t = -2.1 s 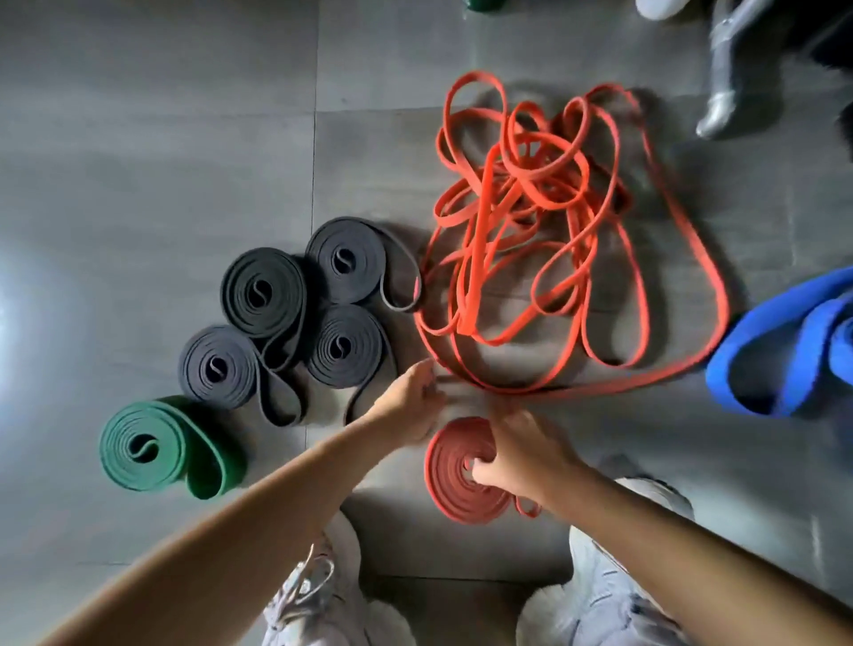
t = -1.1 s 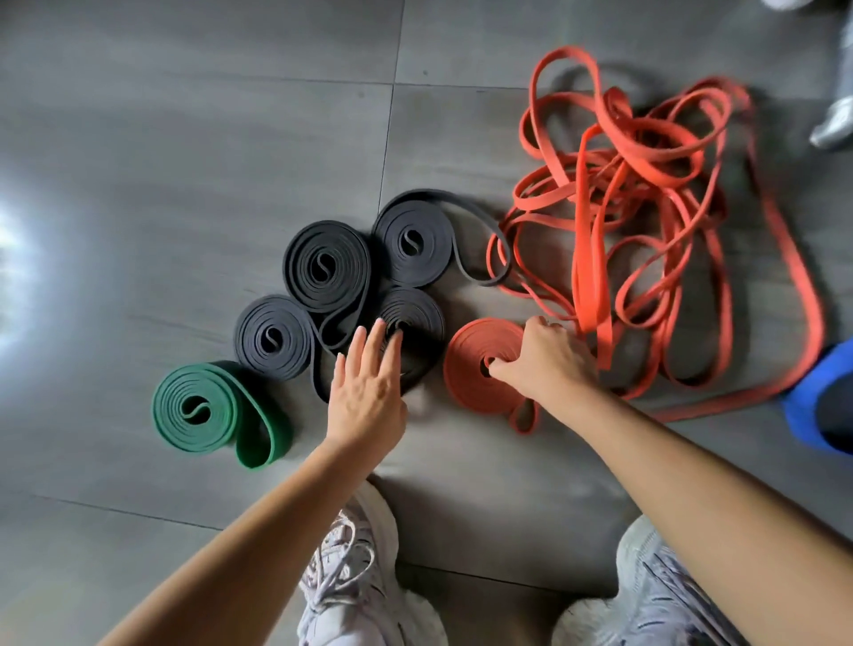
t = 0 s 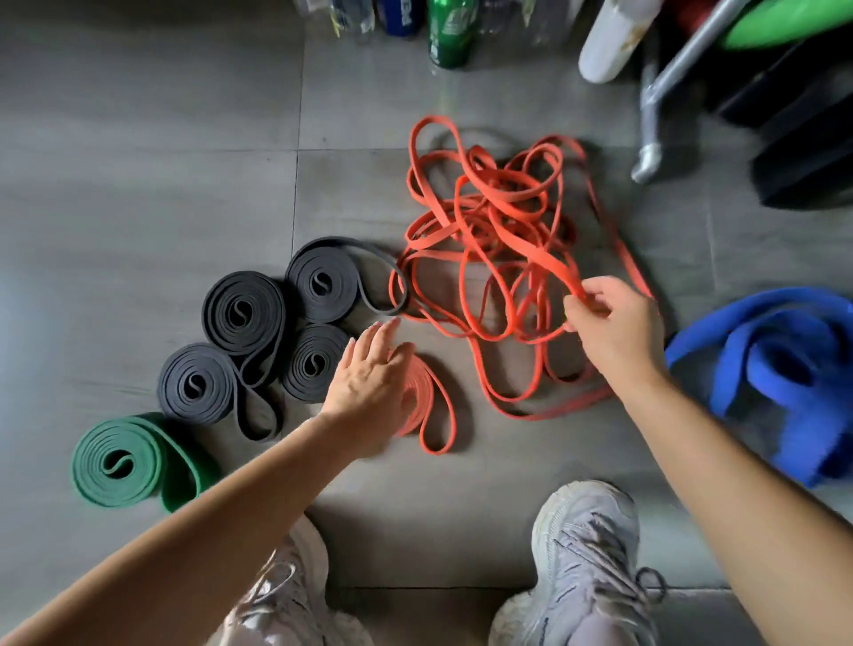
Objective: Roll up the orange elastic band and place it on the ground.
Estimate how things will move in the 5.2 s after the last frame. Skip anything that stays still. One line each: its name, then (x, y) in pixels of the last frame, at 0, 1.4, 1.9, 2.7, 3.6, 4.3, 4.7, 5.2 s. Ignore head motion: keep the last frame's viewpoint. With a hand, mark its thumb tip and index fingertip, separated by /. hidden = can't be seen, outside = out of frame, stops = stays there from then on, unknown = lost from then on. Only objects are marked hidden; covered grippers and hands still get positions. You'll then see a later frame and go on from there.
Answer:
coiled pale orange elastic band: (408, 396) outside stops

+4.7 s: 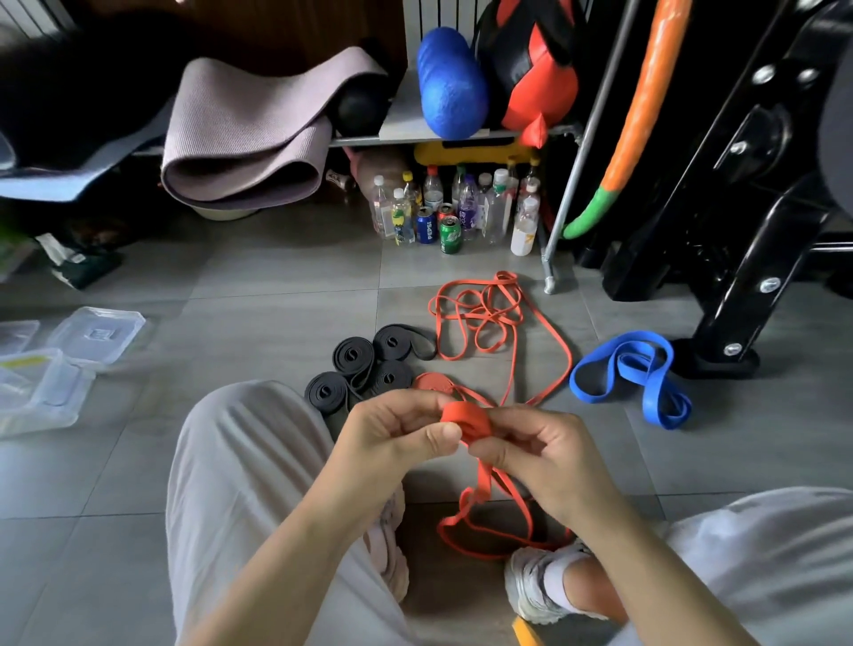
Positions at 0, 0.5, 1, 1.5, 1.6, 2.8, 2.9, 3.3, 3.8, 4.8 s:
bright orange elastic band: (467, 422) (471, 387) (469, 329) (462, 205) (462, 198) (458, 158) (465, 145) (470, 152) (470, 219) (477, 224)
left hand: (461, 436)/(468, 418) (455, 394)/(469, 372) (478, 349)/(493, 292) (454, 209)/(457, 188) (457, 207)/(465, 190) (464, 166)/(467, 148) (467, 149)/(472, 132) (463, 154)/(484, 139) (460, 213)/(471, 200) (455, 218)/(466, 193)
right hand: (463, 451)/(459, 422) (467, 405)/(464, 389) (473, 340)/(462, 330) (471, 234)/(470, 202) (467, 222)/(466, 191) (472, 162)/(459, 155) (476, 150)/(460, 134) (480, 183)/(478, 136) (481, 236)/(475, 219) (495, 251)/(494, 225)

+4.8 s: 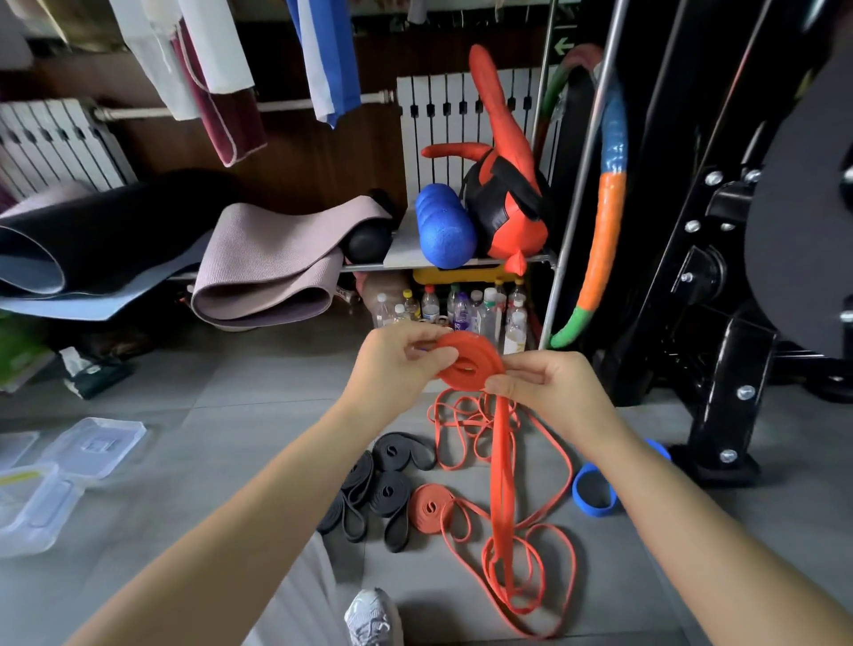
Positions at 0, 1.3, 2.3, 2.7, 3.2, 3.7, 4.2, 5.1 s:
bright orange elastic band: (468, 361) (472, 420) (469, 421) (473, 406) (465, 413) (461, 391) (466, 421) (469, 412)
left hand: (450, 355)/(458, 339) (471, 409)/(491, 374) (458, 419)/(457, 374) (454, 398)/(473, 367) (452, 412)/(449, 359) (451, 385)/(456, 339) (458, 411)/(458, 357) (454, 418)/(459, 370)
right hand: (484, 383)/(482, 362) (484, 427)/(470, 413) (487, 427)/(481, 408) (482, 413)/(483, 387) (483, 420)/(480, 398) (490, 425)/(488, 403) (491, 420)/(484, 400) (489, 416)/(482, 394)

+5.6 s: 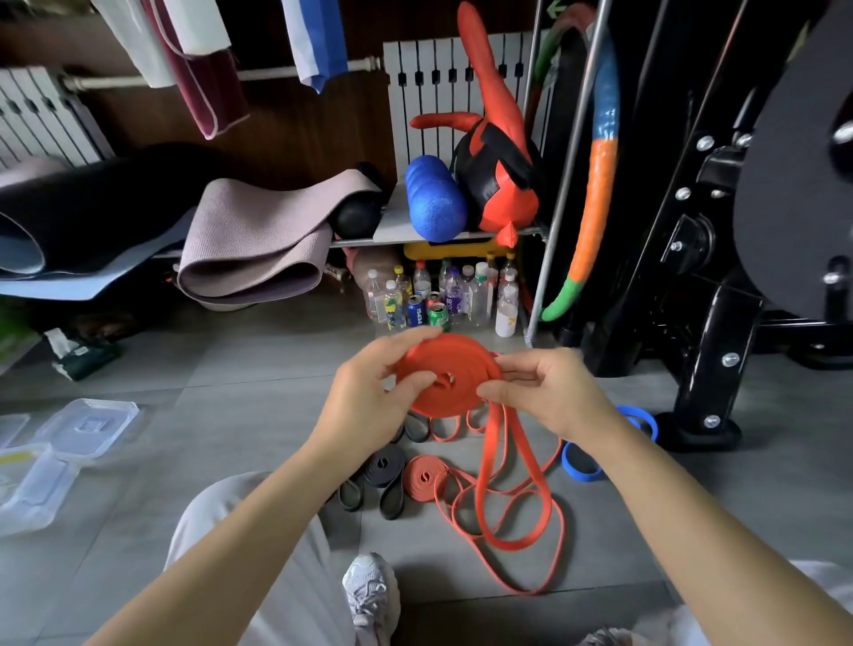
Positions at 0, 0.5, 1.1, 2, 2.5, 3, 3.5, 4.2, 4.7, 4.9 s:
bright orange elastic band: (446, 376) (456, 389) (453, 365) (404, 354) (341, 364) (376, 376) (417, 414) (441, 420) (435, 403) (437, 393)
left hand: (431, 373)/(443, 326) (436, 385)/(465, 333) (431, 377)/(417, 338) (381, 331)/(394, 292) (317, 344)/(330, 314) (358, 353)/(379, 322) (407, 388)/(434, 368) (419, 392)/(427, 387) (410, 381)/(427, 340) (408, 375)/(411, 339)
right hand: (479, 395)/(473, 368) (461, 382)/(455, 360) (482, 364)/(480, 342) (488, 464)/(489, 455) (523, 414)/(511, 419) (497, 427)/(500, 442) (446, 411)/(442, 395) (462, 416)/(460, 393) (465, 416)/(464, 398) (468, 398)/(469, 375)

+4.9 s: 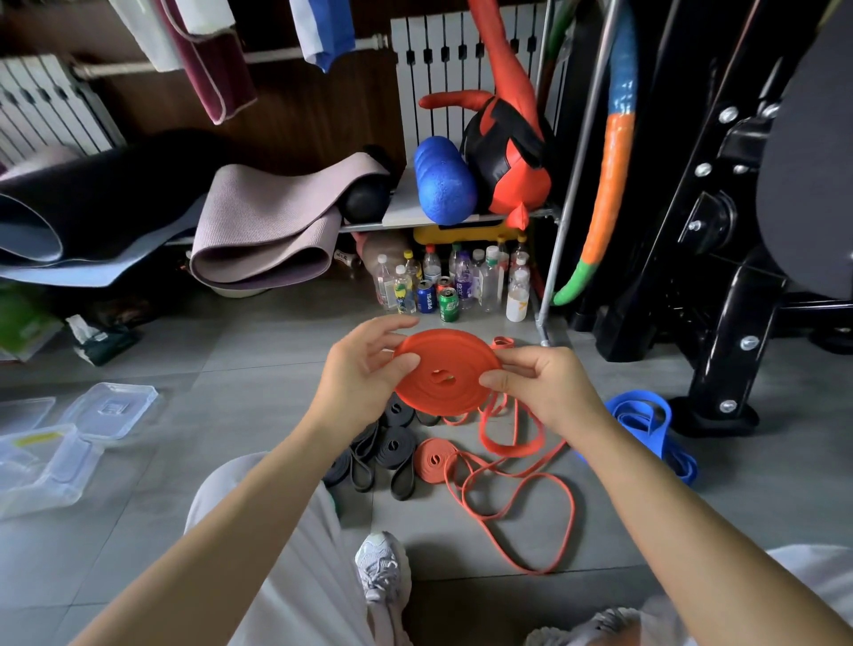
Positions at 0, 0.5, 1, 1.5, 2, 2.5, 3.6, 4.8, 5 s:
bright orange elastic band: (445, 373) (454, 405) (444, 359) (456, 293) (455, 313) (488, 410) (488, 428) (474, 438) (474, 439)
left hand: (416, 356)/(419, 318) (437, 390)/(469, 353) (418, 347)/(421, 305) (427, 292)/(425, 249) (438, 316)/(440, 288) (460, 409)/(463, 405) (448, 464)/(445, 460) (475, 486)/(461, 495) (473, 466)/(468, 456)
right hand: (476, 379)/(477, 355) (462, 391)/(458, 368) (483, 353)/(477, 322) (505, 296)/(502, 292) (456, 314)/(483, 305) (485, 416)/(507, 410) (487, 433)/(508, 433) (474, 441)/(493, 432) (475, 442)/(497, 435)

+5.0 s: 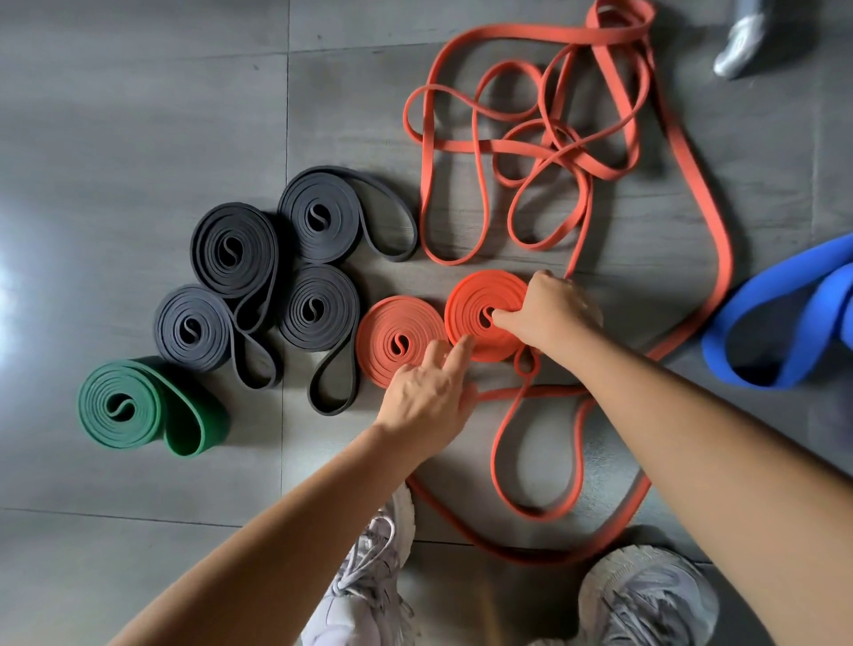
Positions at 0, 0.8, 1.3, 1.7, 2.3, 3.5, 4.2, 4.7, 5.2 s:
long pale orange elastic band: (573, 380) (573, 380) (708, 490) outside hidden hidden hidden hidden hidden
left hand: (475, 381)/(469, 341) (465, 422)/(472, 404) (613, 490)/(617, 473) (673, 585)/(706, 604) unknown
right hand: (489, 308)/(540, 289) (561, 460)/(583, 415) (692, 491)/(754, 506) outside unknown

